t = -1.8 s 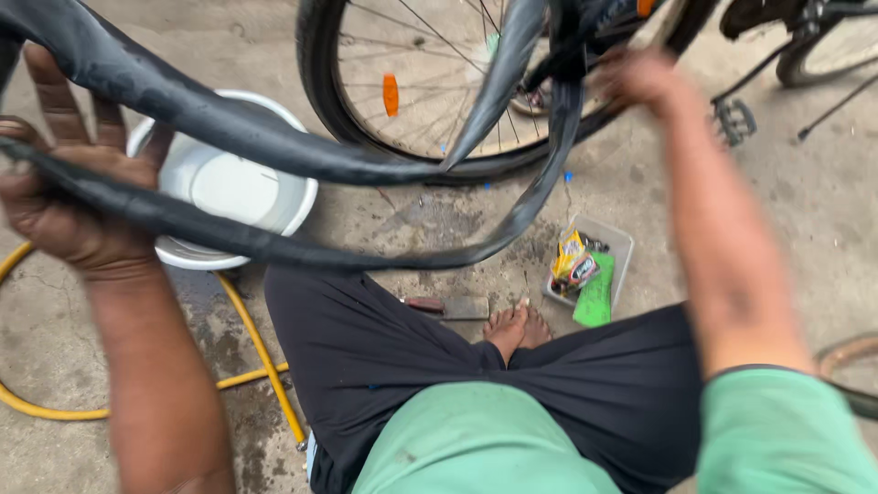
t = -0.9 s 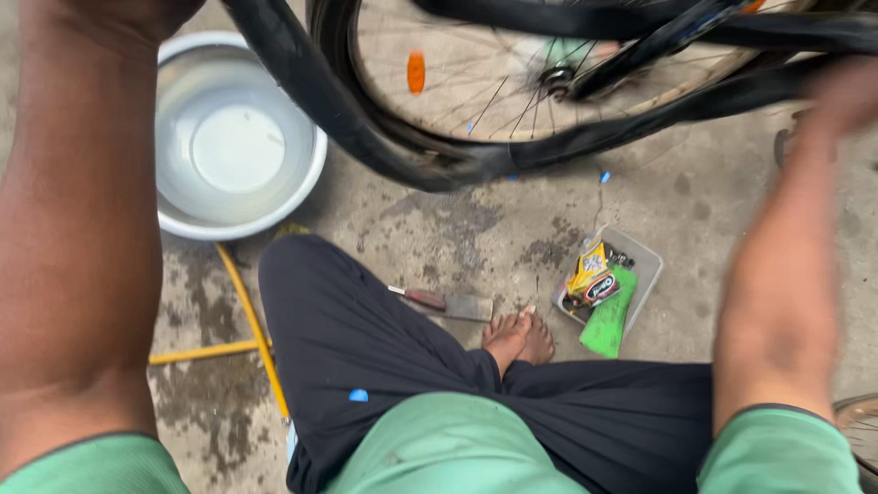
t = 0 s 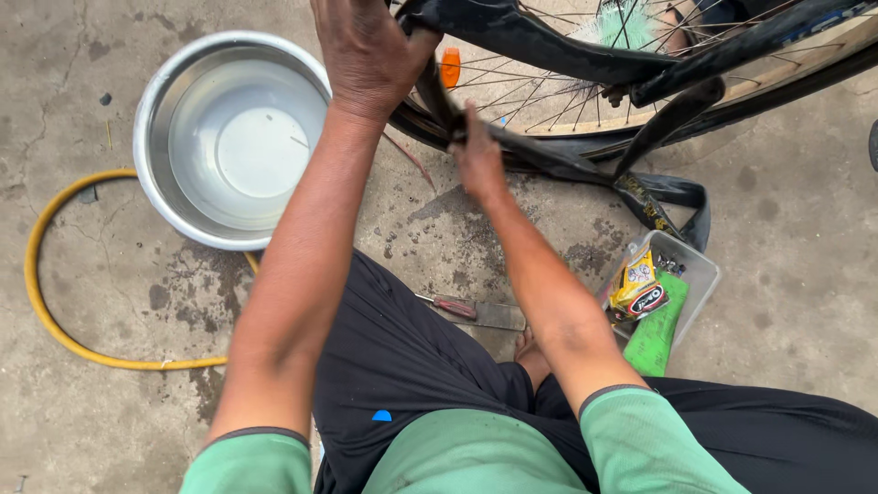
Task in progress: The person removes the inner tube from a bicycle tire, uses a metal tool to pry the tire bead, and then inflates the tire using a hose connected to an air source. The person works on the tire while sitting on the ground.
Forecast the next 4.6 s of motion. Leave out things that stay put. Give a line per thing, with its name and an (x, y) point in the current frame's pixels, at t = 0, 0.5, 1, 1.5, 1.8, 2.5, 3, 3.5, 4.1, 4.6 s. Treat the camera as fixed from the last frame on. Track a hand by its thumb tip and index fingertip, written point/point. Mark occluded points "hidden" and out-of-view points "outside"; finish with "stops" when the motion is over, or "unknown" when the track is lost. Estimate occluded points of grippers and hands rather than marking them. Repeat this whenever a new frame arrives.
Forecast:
black rubber inner tube: (590, 167) (576, 161) (612, 169) (638, 156) (627, 159) (620, 172) (576, 165) (590, 163) (596, 177) (603, 193)
bicycle wheel with black tire: (590, 69) (536, 58) (612, 79) (640, 72) (626, 76) (622, 88) (570, 70) (561, 64) (550, 71) (551, 81)
left hand: (410, 33)/outside (448, 24)/outside outside (439, 54)/outside (463, 32)/outside (438, 92)/(394, 27) (453, 97)/(424, 95) (439, 117)/(425, 101) (445, 102)/(436, 120) (458, 112)/(452, 97)
right hand: (452, 152)/(473, 110) (453, 138)/(468, 112) (426, 146)/(445, 113) (497, 28)/(448, 15) (506, 42)/(495, 46) (489, 87)/(455, 65) (503, 139)/(496, 126) (488, 101)/(500, 90) (482, 154)/(497, 119) (491, 96)/(494, 83)

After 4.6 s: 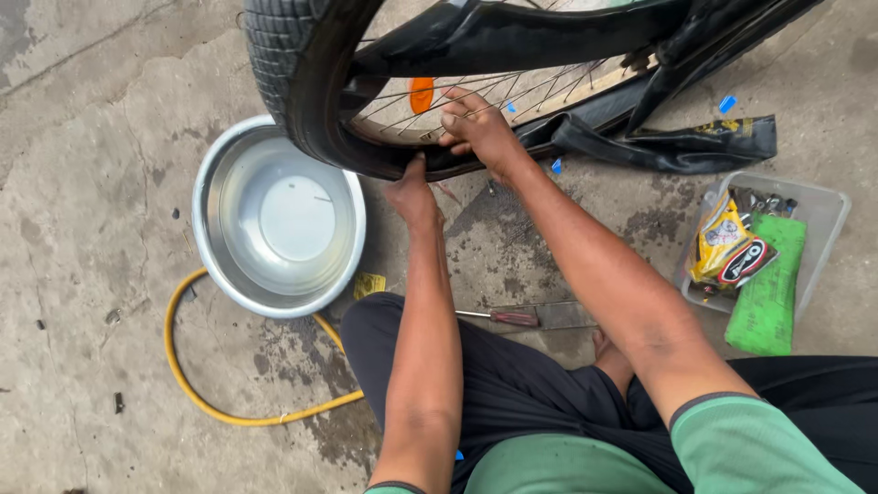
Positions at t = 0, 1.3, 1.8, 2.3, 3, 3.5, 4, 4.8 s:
black rubber inner tube: (624, 148) (630, 129) (644, 138) (637, 137) (643, 134) (657, 126) stops
bicycle wheel with black tire: (494, 69) (509, 66) (490, 72) (494, 71) (523, 69) (507, 129) (449, 146) (445, 99)
left hand: (421, 142)/(411, 129) (438, 143)/(432, 134) (449, 146)/(438, 136) (449, 160)/(437, 148) (427, 153)/(443, 130) (438, 168)/(465, 136) (277, 183)/(275, 160) (420, 190)/(365, 154)
right hand: (444, 112)/(448, 91) (465, 106)/(463, 124) (471, 110)/(472, 133) (470, 106)/(474, 133) (471, 103)/(470, 121) (608, 177)/(610, 177) (622, 168)/(622, 168) (483, 172)/(490, 144)

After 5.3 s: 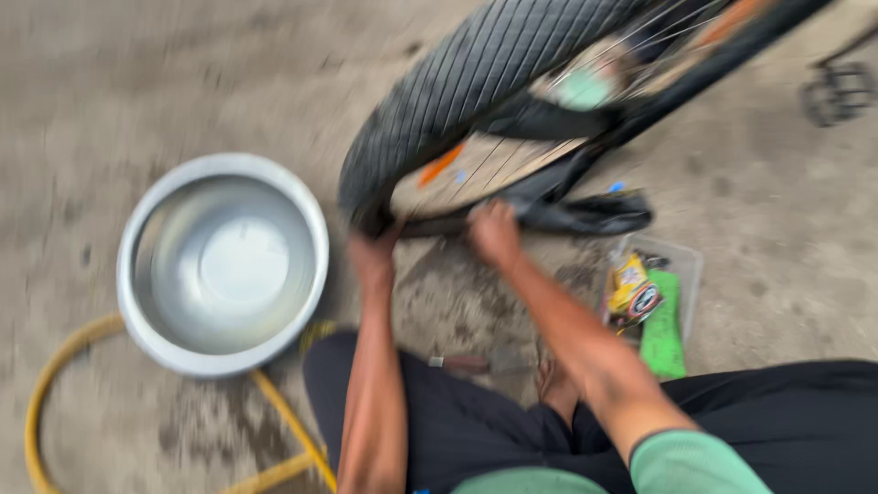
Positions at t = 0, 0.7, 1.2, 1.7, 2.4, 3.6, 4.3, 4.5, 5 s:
black rubber inner tube: (562, 213) (510, 241) (527, 192) (535, 172) (540, 174) (558, 217) (618, 215) (558, 213) (537, 162)
bicycle wheel with black tire: (542, 117) (522, 185) (506, 127) (559, 75) (560, 20) (581, 88) (664, 90) (629, 96) (615, 68)
left hand: (406, 217)/(383, 202) (432, 171)/(365, 171) (426, 199)/(373, 176) (410, 126)/(368, 96) (391, 160)/(310, 178) (411, 178)/(358, 134) (443, 178)/(414, 152) (476, 101)/(422, 76) (476, 44)/outside
right hand: (465, 247)/(469, 233) (453, 250)/(467, 237) (495, 205)/(478, 188) (448, 203)/(438, 178) (469, 242)/(464, 210) (457, 209)/(456, 202) (447, 192)/(430, 170) (485, 204)/(484, 194) (415, 184)/(423, 147)

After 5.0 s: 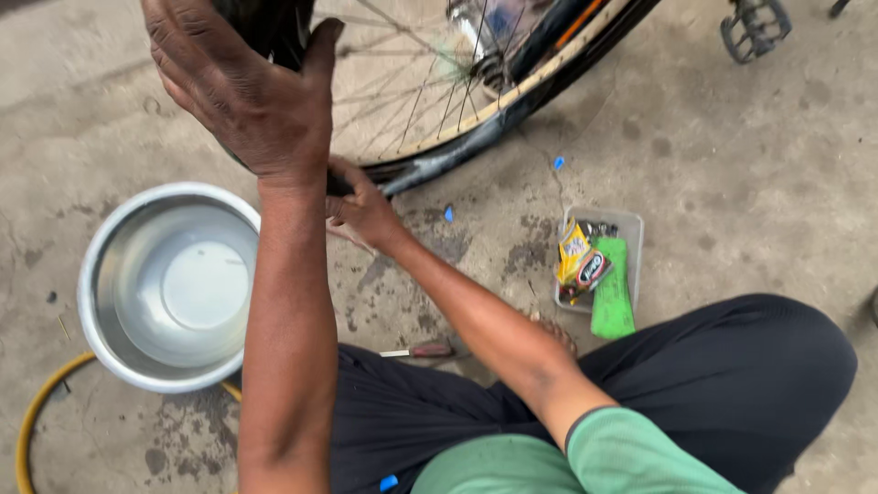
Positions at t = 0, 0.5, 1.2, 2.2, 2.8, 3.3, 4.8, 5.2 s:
black rubber inner tube: (446, 154) (441, 116) (468, 196) (432, 205) (488, 170) (523, 150) (481, 215) (456, 195)
bicycle wheel with black tire: (439, 69) (433, 76) (457, 112) (451, 111) (451, 106) (488, 65) (469, 64) (436, 93)
left hand: (326, 53)/(203, 5) (312, 38)/(295, 43) (305, 115)/(223, 74) (343, 151)/(232, 139) (321, 169)/(255, 141) (328, 152)/(275, 114) (314, 116)/(249, 89) (290, 136)/(270, 127)
right hand: (322, 198)/(331, 156) (405, 193)/(419, 149) (351, 176)/(350, 168) (417, 154)/(425, 115) (384, 192)/(375, 189) (359, 144)/(347, 139) outside (472, 18)/outside

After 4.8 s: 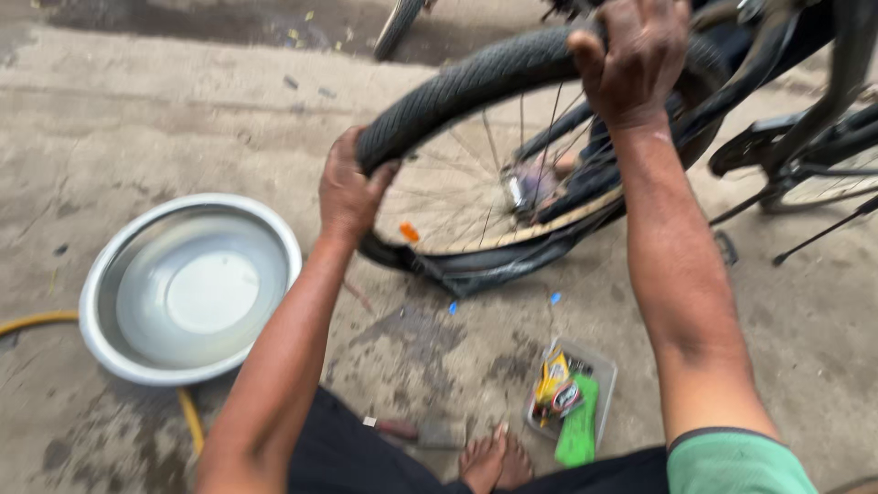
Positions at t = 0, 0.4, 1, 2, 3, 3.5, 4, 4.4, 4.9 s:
black rubber inner tube: (494, 274) (469, 260) (511, 227) (510, 245) (511, 241) (522, 242) (488, 254) (525, 231) (495, 243)
bicycle wheel with black tire: (528, 165) (485, 180) (479, 166) (517, 189) (522, 185) (547, 174) (507, 177) (527, 181) (510, 192)
left hand: (403, 155)/(368, 118) (367, 164)/(349, 153) (368, 160)/(346, 145) (444, 183)/(404, 157) (458, 157)/(425, 146) (460, 175)/(448, 160) (407, 205)/(397, 199) (494, 129)/(463, 84) (450, 172)/(437, 115)
right hand: (585, 43)/(610, 36) (533, 141)/(548, 126) (436, 224)/(438, 221) (412, 248)/(400, 238) (429, 250)/(419, 238) (413, 240)/(420, 220) (423, 279)/(432, 254) (447, 214)/(437, 200) (451, 252)/(448, 231)

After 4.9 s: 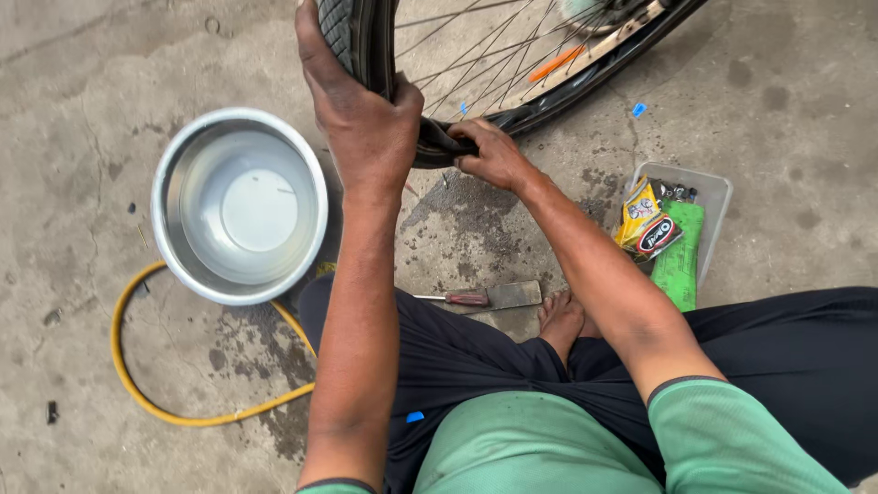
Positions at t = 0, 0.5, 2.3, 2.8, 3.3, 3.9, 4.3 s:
bicycle wheel with black tire: (501, 55) (511, 36) (515, 61) (488, 110) (525, 73) outside outside
left hand: (389, 79)/(304, 17) (375, 89)/(289, 28) (416, 86)/(338, 38) unknown
right hand: (459, 155)/(450, 127) (442, 161)/(416, 138) (424, 175)/(407, 150) (420, 106)/(402, 102) (458, 16)/(432, 15) (353, 31)/outside (418, 71)/(417, 48)

